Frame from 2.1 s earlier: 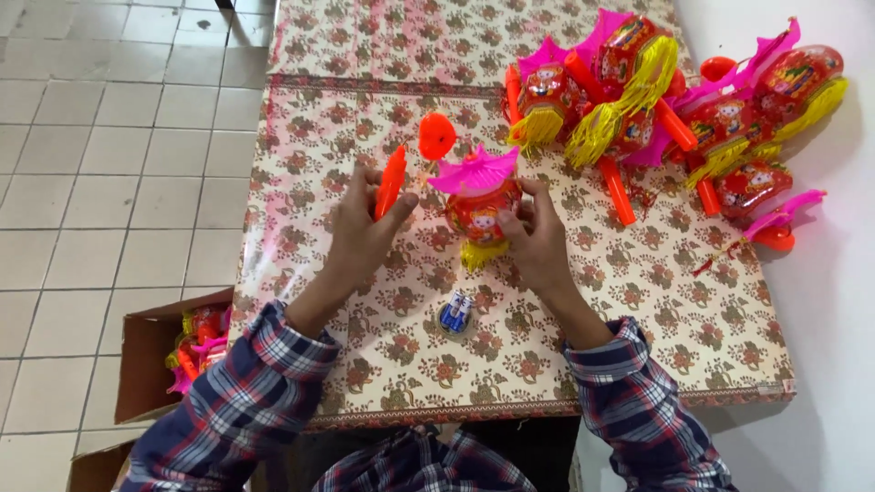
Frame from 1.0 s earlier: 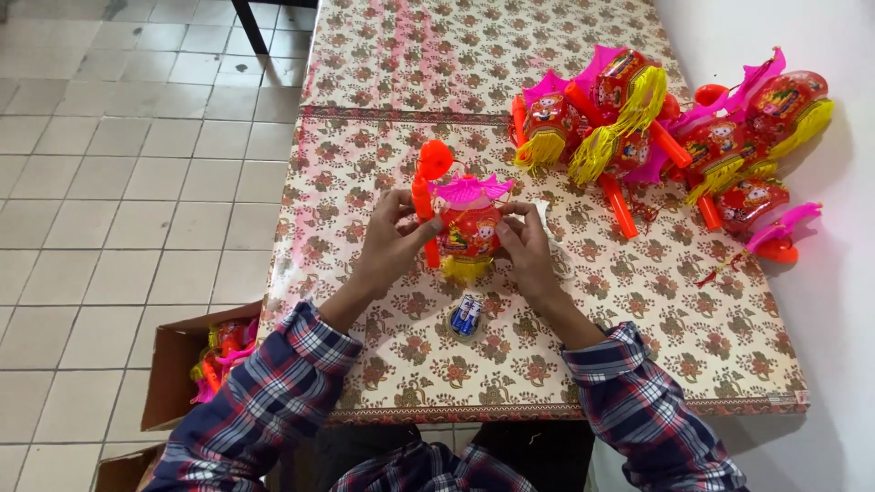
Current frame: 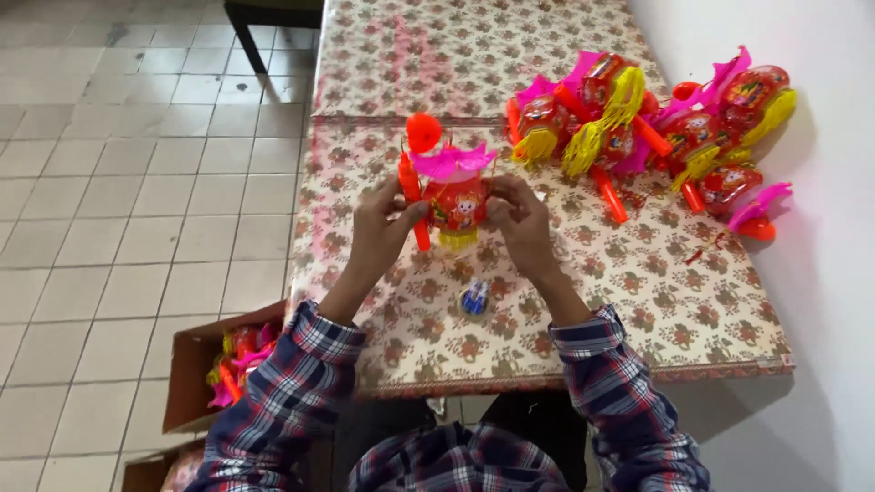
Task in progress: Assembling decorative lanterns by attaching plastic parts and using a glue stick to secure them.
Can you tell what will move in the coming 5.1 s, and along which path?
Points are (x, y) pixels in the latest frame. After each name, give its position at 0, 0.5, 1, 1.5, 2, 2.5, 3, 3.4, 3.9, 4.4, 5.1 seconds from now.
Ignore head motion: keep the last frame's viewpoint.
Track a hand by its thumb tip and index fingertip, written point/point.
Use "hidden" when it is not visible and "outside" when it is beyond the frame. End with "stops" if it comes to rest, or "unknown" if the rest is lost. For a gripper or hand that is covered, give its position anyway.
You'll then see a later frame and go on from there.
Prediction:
red lantern with pink roof and yellow tassel: (454, 200) (223, 296) (187, 373) (270, 377) (247, 366) hidden hidden hidden hidden hidden hidden
red lantern with pink roof and yellow tassel: (731, 189) hidden hidden hidden hidden hidden hidden (742, 186) (754, 192) (704, 196) (463, 198)
left hand: (426, 203)/(413, 172) (179, 313)/(135, 301) (163, 389)/(139, 379) (254, 384)/(237, 372) (196, 352)/(185, 346) (432, 358)/(429, 304) (630, 281)/(640, 235) (685, 218)/(688, 188) (708, 238)/(750, 144) (703, 251)/(719, 161) (456, 180)/(443, 169)
right hand: (487, 201)/(488, 184) (258, 288)/(258, 261) (200, 356)/(214, 346) (274, 375)/(286, 364) (179, 386)/(203, 341) (467, 321)/(460, 312) (730, 258)/(729, 257) (715, 204)/(814, 178) (774, 206)/(803, 192) (679, 247)/(797, 207) (509, 167)/(516, 153)

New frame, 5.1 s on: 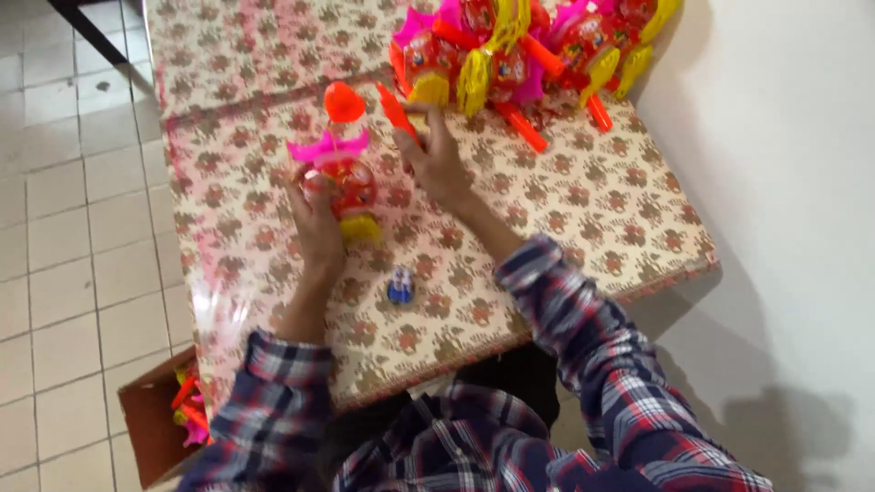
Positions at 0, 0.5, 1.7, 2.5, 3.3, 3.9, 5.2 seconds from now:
red lantern with pink roof and yellow tassel: (342, 187) (258, 156) (230, 141) stops
orange plastic handle tube: (398, 115) (388, 166) (407, 205) (398, 199) (395, 207) (418, 171) (336, 201)
left hand: (325, 170)/(317, 155) (282, 179)/(218, 144) (387, 213)/(372, 209) (383, 205)/(372, 190) (376, 204)/(364, 202) (336, 186)/(327, 202) (345, 198)/(348, 197)
right hand: (396, 130)/(403, 111) (387, 184)/(385, 168) (394, 210)/(405, 208) (392, 213)/(395, 194) (390, 222)/(387, 204) (409, 181)/(419, 160) (373, 271)/(376, 244)

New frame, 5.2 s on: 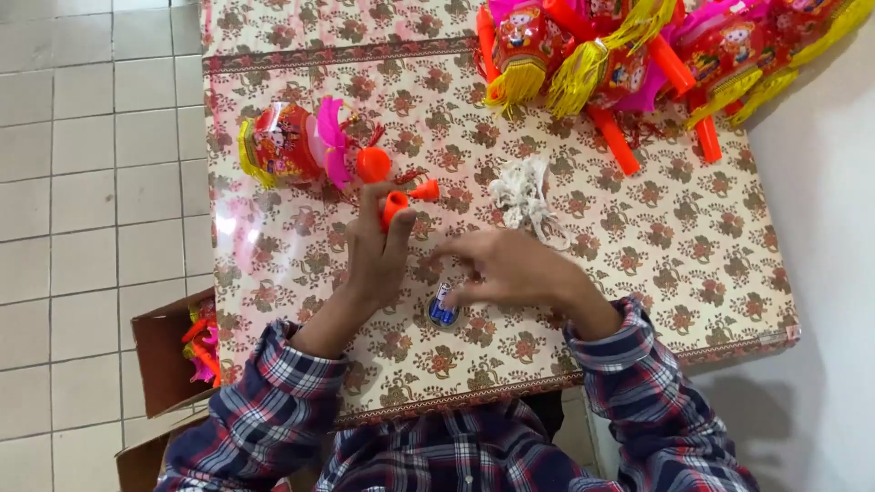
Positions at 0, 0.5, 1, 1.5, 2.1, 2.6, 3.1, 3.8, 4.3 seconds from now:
orange plastic handle tube: (394, 210) (437, 223) (435, 239) (439, 244) (404, 219) (457, 181) (470, 206) (461, 202) (460, 203)
blue and white batteries: (444, 305) (488, 205) (455, 235) (460, 241) (386, 201) (420, 203) (450, 206) hidden hidden
left hand: (408, 213)/(407, 204) (444, 233)/(446, 220) (455, 254)/(443, 241) (432, 260)/(450, 249) (392, 202)/(420, 214) (449, 194)/(443, 167) (448, 213)/(443, 193) (444, 220)/(436, 197) (439, 211)/(438, 201)
right hand: (427, 307)/(428, 262) (494, 204)/(496, 194) (451, 239)/(445, 218) (457, 248)/(470, 236) (414, 245)/(413, 189) (448, 202)/(455, 177) (465, 218)/(467, 213) (449, 214)/(456, 194) (459, 207)/(455, 198)

